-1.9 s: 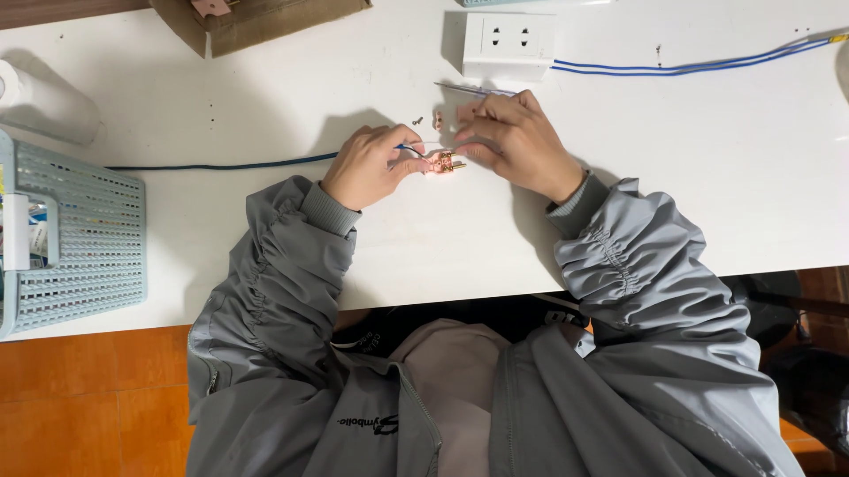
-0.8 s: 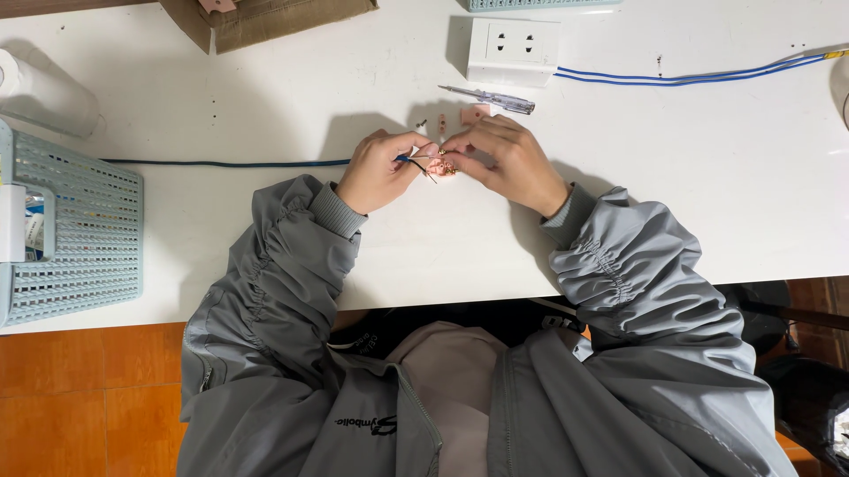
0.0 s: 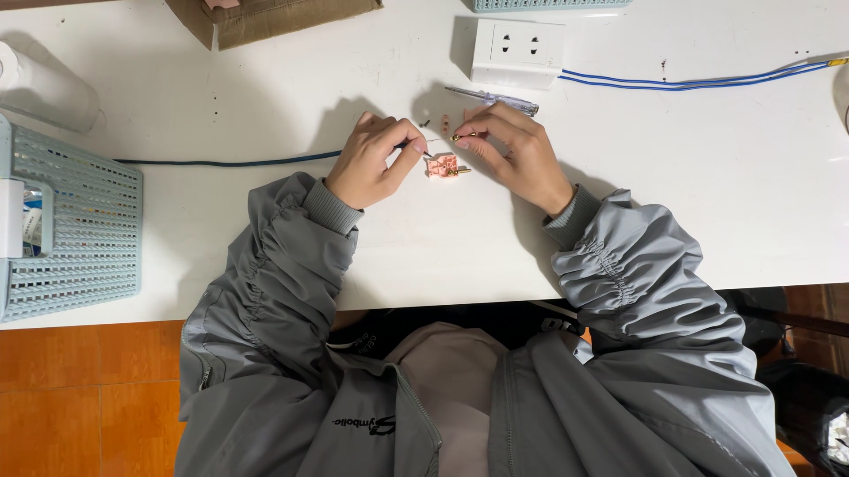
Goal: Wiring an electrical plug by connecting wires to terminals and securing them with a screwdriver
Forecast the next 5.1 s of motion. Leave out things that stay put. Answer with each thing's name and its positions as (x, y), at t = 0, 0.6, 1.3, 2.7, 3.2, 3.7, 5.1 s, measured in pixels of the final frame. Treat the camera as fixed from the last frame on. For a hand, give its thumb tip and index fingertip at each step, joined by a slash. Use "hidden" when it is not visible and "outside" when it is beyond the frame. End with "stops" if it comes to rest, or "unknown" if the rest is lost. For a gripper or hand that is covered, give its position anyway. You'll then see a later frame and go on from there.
brass plug pin: (464, 136) (463, 139) (462, 140) (450, 159) stops
left hand: (422, 140)/(415, 153) (427, 148)/(418, 157) (427, 147)/(418, 156) (434, 176)/(440, 152) (436, 176)/(448, 157) (435, 177)/(436, 160) (433, 174)/(432, 170)
right hand: (457, 141)/(458, 134) (453, 144)/(455, 137) (449, 145)/(453, 138) (447, 159)/(453, 154) (460, 161)/(460, 158) (463, 157)/(464, 159) (453, 159)/(456, 153)

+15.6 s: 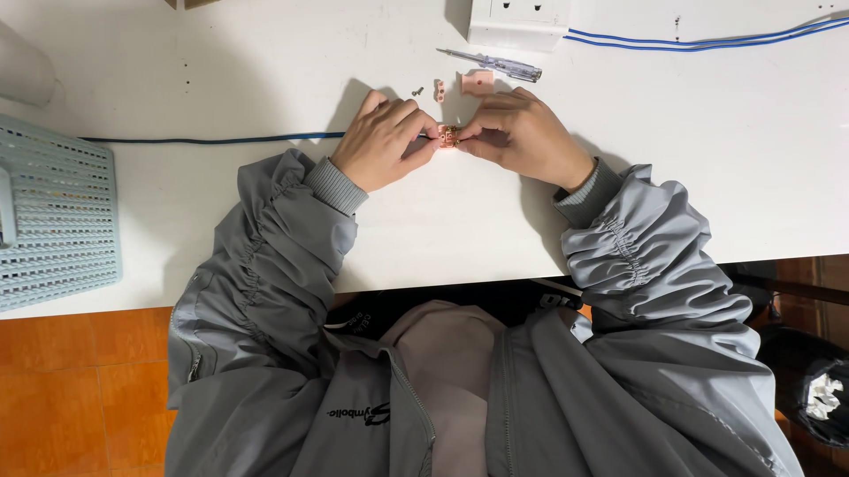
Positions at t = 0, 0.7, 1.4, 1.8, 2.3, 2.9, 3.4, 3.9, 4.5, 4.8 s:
left hand: (438, 142)/(429, 136) (437, 141)/(427, 137) (436, 143)/(430, 135) (438, 147)/(449, 125) (438, 148)/(446, 127) (438, 149)/(446, 128) (438, 148)/(446, 128) (438, 148)/(445, 127) (437, 150)/(446, 128) (437, 148)/(447, 120)

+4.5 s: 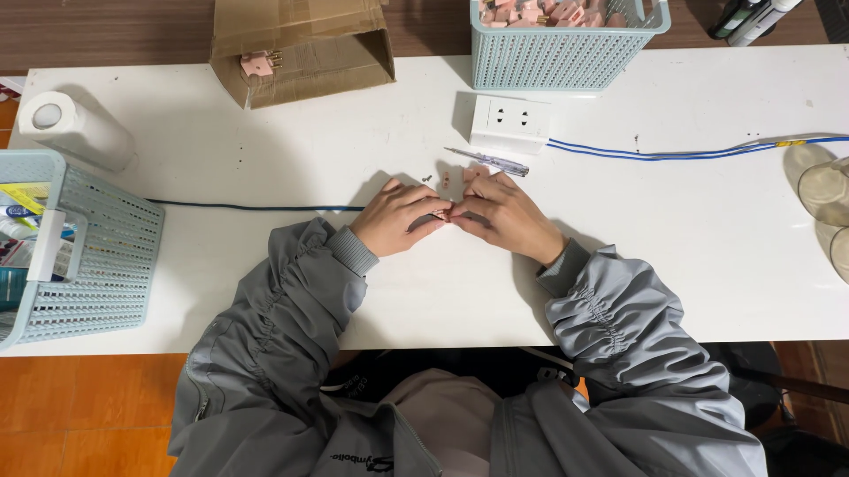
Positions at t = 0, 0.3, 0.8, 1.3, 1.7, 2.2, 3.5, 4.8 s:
clear tester screwdriver: (491, 160) (491, 160) (491, 160) (490, 159) (506, 145) (494, 173) (473, 190) (461, 197)
left hand: (441, 224)/(449, 207) (441, 222)/(450, 201) (438, 224)/(439, 180) (444, 189)/(443, 164) (451, 220)/(452, 199) (456, 223)/(449, 209) (457, 228)/(443, 213) (456, 224)/(444, 206)
right hand: (452, 220)/(455, 214) (450, 220)/(453, 212) (447, 219)/(455, 212) (504, 170)/(508, 153) (508, 155)/(515, 142) (502, 174)/(507, 142) (487, 191)/(473, 164) (463, 198)/(459, 173)

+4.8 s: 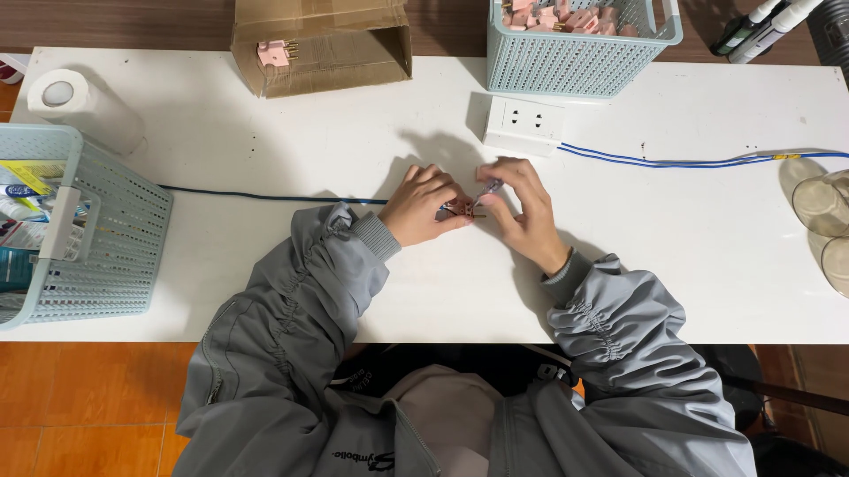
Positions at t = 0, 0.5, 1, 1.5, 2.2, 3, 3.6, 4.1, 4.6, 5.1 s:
pink plug body: (462, 208) (462, 208) (462, 209) (462, 209) (466, 213) (472, 201) (428, 128) (435, 139) (453, 163) (452, 167)
pink plug cover: hidden hidden (489, 174) (462, 206) (466, 210) (472, 198) (427, 126) (435, 137) (453, 162) (452, 165)
clear tester screwdriver: (486, 192) (487, 187) (540, 177) (509, 190) (510, 196) (513, 189) (486, 174) (488, 166) (491, 170) (492, 172)
brass plug pin: (475, 204) (476, 205) (477, 204) hidden hidden (488, 195) (439, 112) (442, 122) (466, 149) (465, 147)
left hand: (470, 222)/(458, 204) (469, 222)/(457, 204) (439, 177)/(440, 169) (438, 182)/(435, 176) (468, 213)/(463, 207) (468, 212)/(470, 197) (426, 141)/(420, 124) (430, 150)/(426, 137) (454, 171)/(459, 164) (450, 168)/(455, 167)
right hand: (486, 194)/(484, 169) (488, 192)/(491, 165) (491, 183)/(501, 159) (465, 221)/(471, 198) (465, 223)/(475, 203) (466, 213)/(476, 190) (445, 186)/(450, 168) (454, 176)/(453, 171) (462, 169)/(458, 171) (464, 167)/(459, 168)

